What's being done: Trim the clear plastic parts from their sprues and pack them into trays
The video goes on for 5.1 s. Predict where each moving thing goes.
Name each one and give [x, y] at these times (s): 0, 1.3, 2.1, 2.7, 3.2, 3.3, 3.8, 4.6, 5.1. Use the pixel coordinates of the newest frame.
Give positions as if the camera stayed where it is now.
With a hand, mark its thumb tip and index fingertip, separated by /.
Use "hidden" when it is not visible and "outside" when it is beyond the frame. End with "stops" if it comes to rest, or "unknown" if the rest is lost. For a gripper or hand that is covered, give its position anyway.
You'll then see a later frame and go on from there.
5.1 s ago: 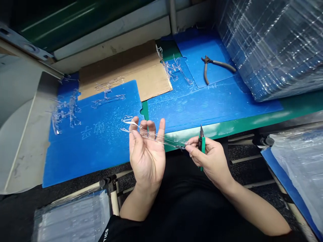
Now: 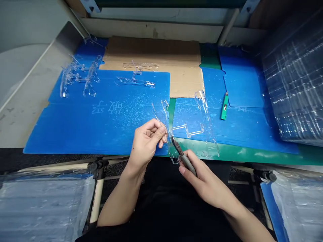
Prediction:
grey-handled cutting pliers: [184, 158] [188, 158] [209, 150] [226, 168] [211, 163] [210, 163] [210, 162] [217, 160] [219, 161]
long clear plastic part: [167, 130] [175, 134] [192, 126] [193, 122] stops
long clear plastic part: [207, 122] [216, 130] [222, 129] [234, 131] [202, 132] [202, 133] [200, 133] [204, 135] [207, 136]
clear plastic sprue: [188, 131] [195, 135] [208, 128] [225, 129] [228, 140] [227, 142] [224, 140] [230, 142] [234, 143]
left hand: [167, 125]/[162, 134] [175, 127]/[170, 137] [201, 122]/[190, 129] [230, 124]/[233, 118] [218, 141]/[205, 148] [217, 144]/[203, 148] [212, 140]/[202, 148] [219, 140]/[208, 148] [224, 142]/[212, 149]
right hand: [180, 166]/[183, 169] [186, 169]/[181, 167] [204, 161]/[204, 164] [222, 176]/[217, 181] [206, 171]/[205, 172] [204, 171]/[204, 173] [205, 172]/[205, 172] [213, 169]/[209, 167] [216, 172]/[214, 172]

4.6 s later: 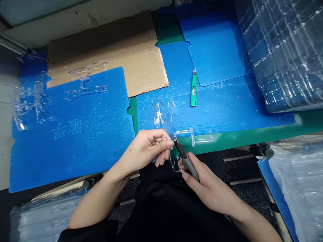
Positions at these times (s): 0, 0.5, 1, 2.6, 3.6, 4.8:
green utility knife: [194, 88] [194, 88] [194, 88] [195, 80] [188, 142] [189, 149]
grey-handled cutting pliers: [185, 160] [188, 159] [192, 147] [223, 67] stops
long clear plastic part: [169, 133] [173, 133] [178, 128] [179, 121] [174, 154] [140, 128]
clear plastic sprue: [193, 137] [197, 137] [195, 124] hidden hidden hidden
left hand: [176, 141]/[168, 152] [182, 141]/[173, 152] [194, 131]/[179, 143] unknown
right hand: [181, 170]/[180, 169] [185, 173]/[185, 174] [187, 161]/[189, 162] [190, 89]/[196, 86] [146, 164]/[171, 169] [187, 151]/[178, 142]

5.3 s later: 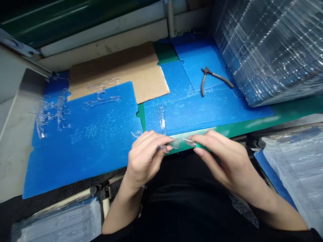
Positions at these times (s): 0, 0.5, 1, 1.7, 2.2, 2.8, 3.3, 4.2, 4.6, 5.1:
green utility knife: [196, 145] [195, 148] [203, 136] [188, 159] [187, 158] [203, 146] [209, 142] [185, 158] [193, 154] [184, 161]
long clear plastic part: [159, 143] [157, 143] [175, 158] [176, 158] [175, 159] [153, 141] [162, 132] [140, 146] [132, 145] [133, 148]
left hand: [170, 146]/[174, 142] [171, 148]/[176, 145] [180, 164]/[185, 158] [168, 155]/[179, 163] [169, 157]/[178, 164] [128, 134]/[140, 136] [162, 144]/[149, 127] [163, 153]/[160, 150] [159, 151]/[156, 150] [161, 154]/[158, 153]
right hand: [197, 149]/[188, 142] [198, 153]/[189, 146] [200, 139]/[192, 130] [193, 163]/[180, 144] [192, 166]/[181, 144] [186, 148]/[187, 136] [187, 142]/[190, 144] [189, 163]/[182, 160] [194, 162]/[183, 156] [188, 166]/[180, 166]

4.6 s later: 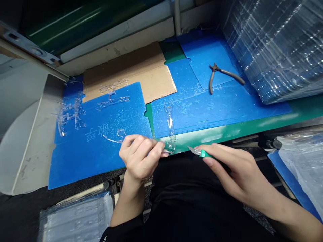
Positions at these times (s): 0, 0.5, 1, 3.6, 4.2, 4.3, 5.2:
green utility knife: [202, 153] [193, 160] [196, 157] outside hidden hidden [191, 147]
long clear plastic part: [170, 122] [170, 122] [170, 122] [170, 122] [170, 122] [170, 122] [151, 146]
right hand: [204, 161]/[193, 155] [197, 166]/[189, 165] [200, 162]/[192, 157] outside unknown

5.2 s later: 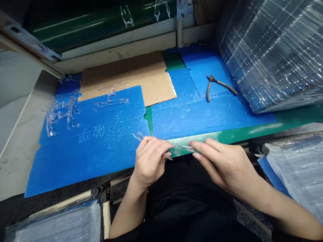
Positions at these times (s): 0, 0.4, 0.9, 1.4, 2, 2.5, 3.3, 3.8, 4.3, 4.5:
green utility knife: [193, 149] [197, 150] [195, 146] [210, 149] [195, 156] [192, 166] [191, 162] [202, 152] [182, 163] [160, 165]
long clear plastic part: [159, 145] [160, 146] [168, 152] [182, 153] [179, 160] [181, 168] [180, 168] [169, 143] [144, 151] [118, 168]
left hand: [169, 152]/[174, 148] [170, 152]/[174, 149] [174, 159]/[178, 154] [176, 152]/[185, 163] [173, 161]/[183, 168] [172, 168]/[185, 173] [175, 170]/[186, 178] [165, 130]/[164, 116] [116, 147]/[93, 130] [75, 186]/[73, 162]
right hand: [196, 154]/[189, 145] [198, 155]/[190, 145] [197, 150]/[190, 143] [190, 154]/[189, 150] [199, 157]/[191, 155] [195, 171]/[187, 167] [192, 160]/[190, 169] [194, 150]/[194, 150] [166, 167]/[173, 166] [146, 177]/[158, 169]

